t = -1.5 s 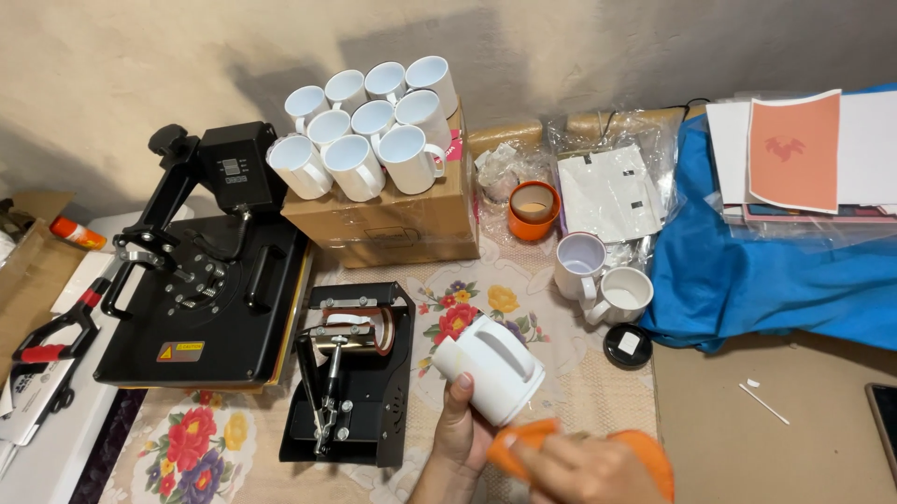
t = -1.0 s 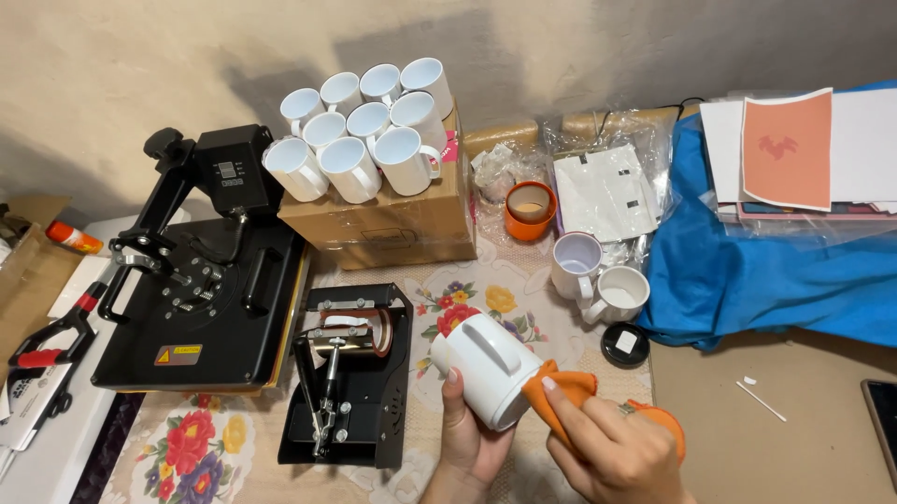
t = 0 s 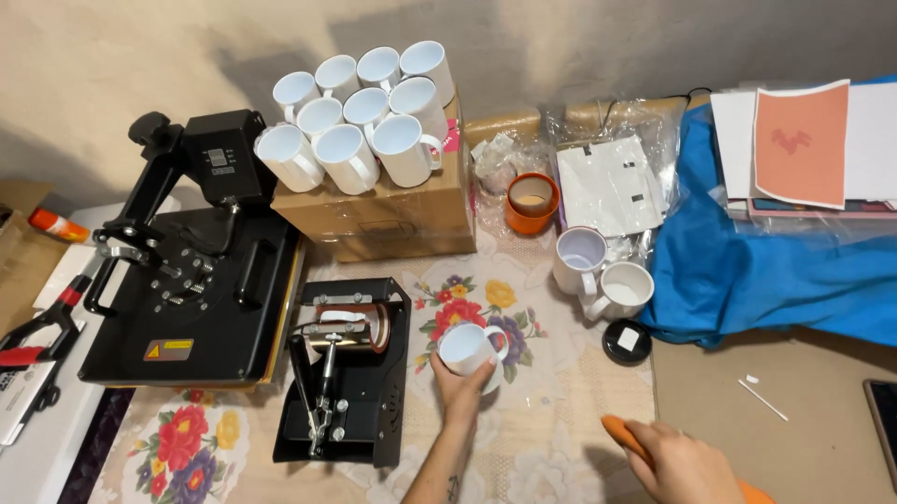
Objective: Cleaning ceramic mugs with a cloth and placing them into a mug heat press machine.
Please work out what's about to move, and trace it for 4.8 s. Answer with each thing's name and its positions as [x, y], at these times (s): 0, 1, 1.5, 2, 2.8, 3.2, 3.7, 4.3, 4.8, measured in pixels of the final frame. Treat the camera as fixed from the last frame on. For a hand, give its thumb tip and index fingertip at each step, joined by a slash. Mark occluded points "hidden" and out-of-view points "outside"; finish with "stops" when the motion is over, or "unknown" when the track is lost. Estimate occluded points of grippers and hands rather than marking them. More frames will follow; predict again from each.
white mug with pale blue interior: [467, 356] [491, 338] stops
orange cloth: [652, 455] [584, 409] [551, 394] [561, 396] [584, 364] stops
tall mug with lavender interior: [579, 260] [579, 260] [579, 260] [579, 260] [578, 260] [580, 266] [562, 281] [532, 275] [539, 254]
left hand: [494, 360]/[440, 343] [488, 421]/[459, 377] [481, 441]/[475, 416] stops
right hand: [629, 452]/[623, 431] [577, 430]/[603, 387] [576, 417]/[597, 387] [581, 420]/[600, 385] [585, 289]/[598, 287] [585, 299]/[577, 312] [576, 319]/[566, 321] [548, 310]/[543, 316] [552, 284]/[544, 301]

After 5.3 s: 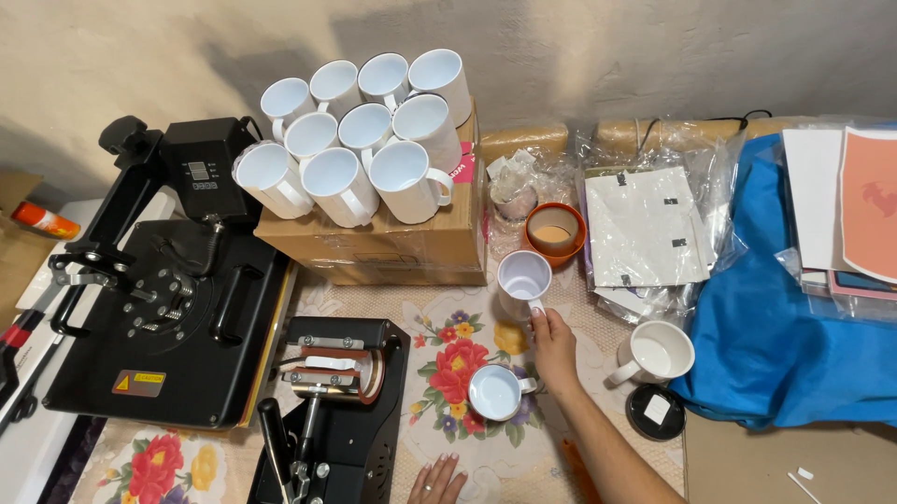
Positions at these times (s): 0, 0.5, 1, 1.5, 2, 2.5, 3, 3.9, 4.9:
orange cloth: [577, 473] [577, 473] [577, 473] [577, 473] [577, 473] [577, 473] [577, 473] [577, 473] [617, 503]
small off-white mug: [656, 353] [656, 353] [648, 348] [574, 312] [578, 303] stops
round black lid with white label: [655, 412] [655, 412] [655, 412] [655, 412] [655, 412] [655, 412] [646, 412] [549, 225] [554, 223]
left hand: [478, 500]/[467, 470] [477, 496]/[466, 471] [473, 495]/[466, 473] [479, 499]/[467, 473] [477, 495]/[467, 470] outside/[466, 474] outside/[466, 474] outside/[465, 478] outside/[463, 477]
right hand: [538, 309]/[530, 327] [577, 351]/[594, 330] [618, 351]/[684, 326] [563, 340]/[581, 279] [561, 344]/[593, 291] [647, 476]/[668, 443] [631, 431]/[667, 380] [537, 248]/[552, 196] [599, 471]/[612, 438]

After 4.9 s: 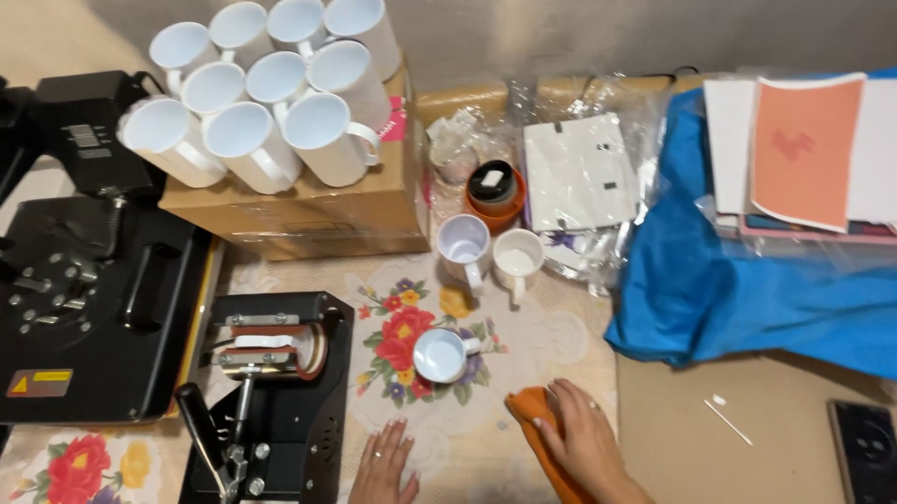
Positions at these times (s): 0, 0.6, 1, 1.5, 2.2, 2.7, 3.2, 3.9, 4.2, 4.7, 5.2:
orange cloth: [547, 441] [576, 384] outside outside outside outside outside [549, 376] [533, 464] outside outside
left hand: [417, 476]/[413, 438] [429, 472]/[418, 436] [241, 479]/[180, 475] [213, 407]/[189, 392] [212, 405]/[203, 396] [216, 403]/[204, 396] [218, 397]/[203, 397] [209, 398]/[190, 398] [210, 406]/[191, 401] stops
right hand: [538, 416]/[550, 384] [565, 394]/[580, 343] outside outside outside outside outside [546, 400]/[524, 390] [527, 457]/[487, 461] outside outside

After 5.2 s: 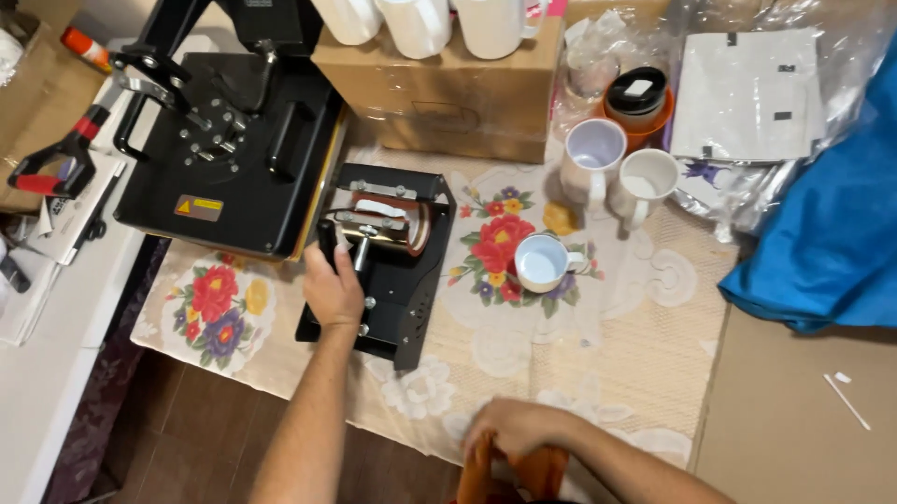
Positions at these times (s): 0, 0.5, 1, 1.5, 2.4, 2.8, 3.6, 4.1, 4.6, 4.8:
orange cloth: [507, 472] [471, 403] [564, 376] [459, 370] [405, 316] stops
left hand: [337, 246]/[324, 249] [343, 247]/[333, 242] [351, 231]/[345, 235] [348, 220]/[345, 234] [354, 224]/[353, 231] [350, 224]/[346, 227] [352, 231]/[346, 225] [340, 212]/[345, 237] [327, 214]/[342, 236] [328, 214]/[341, 236]
right hand: [490, 437]/[458, 444] [467, 389]/[453, 389] [578, 371]/[583, 338] [448, 335]/[407, 335] [403, 279]/[426, 276] [407, 281]/[427, 286] [403, 278]/[423, 279] [401, 279]/[425, 273] stops

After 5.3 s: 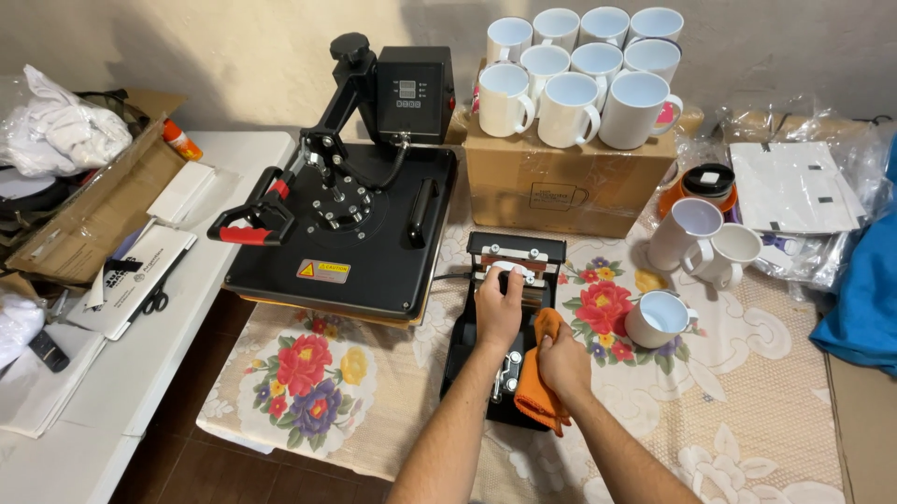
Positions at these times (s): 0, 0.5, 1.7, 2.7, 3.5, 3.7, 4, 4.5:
right hand: [544, 336]/[559, 326] [551, 337]/[571, 313] [542, 332]/[564, 308] [542, 334]/[552, 310] [544, 335]/[548, 310] [544, 335]/[547, 311] [544, 335]/[545, 313] [544, 335]/[543, 318]

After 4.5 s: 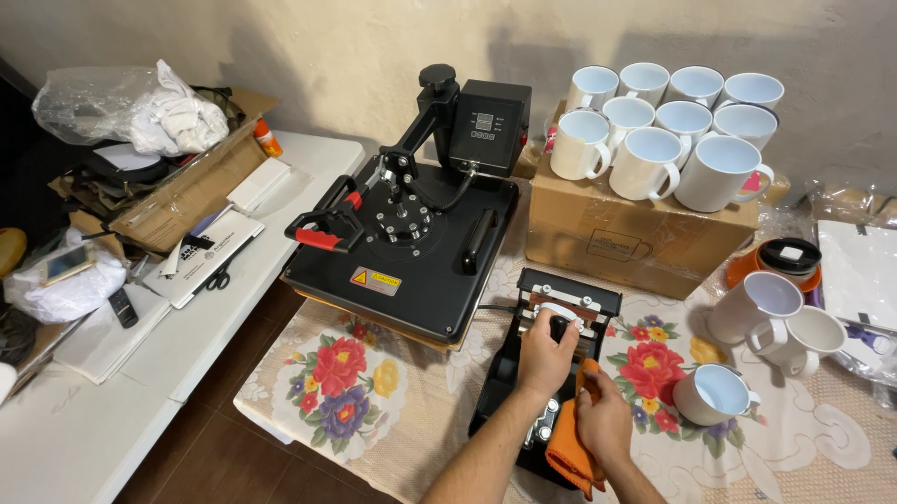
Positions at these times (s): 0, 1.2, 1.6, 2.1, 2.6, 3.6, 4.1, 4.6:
left hand: [577, 321]/[562, 333] [575, 321]/[566, 331] [576, 320]/[564, 333] [574, 322]/[565, 330] [571, 323]/[559, 321] [548, 377]/[533, 352] [573, 317]/[570, 333] [570, 316]/[570, 331]
right hand: [585, 389]/[587, 372] [588, 385]/[595, 399] [584, 385]/[594, 397] [584, 387]/[597, 399] [587, 392]/[602, 381] [588, 397]/[611, 386] [590, 391]/[609, 379] [589, 394]/[602, 370]

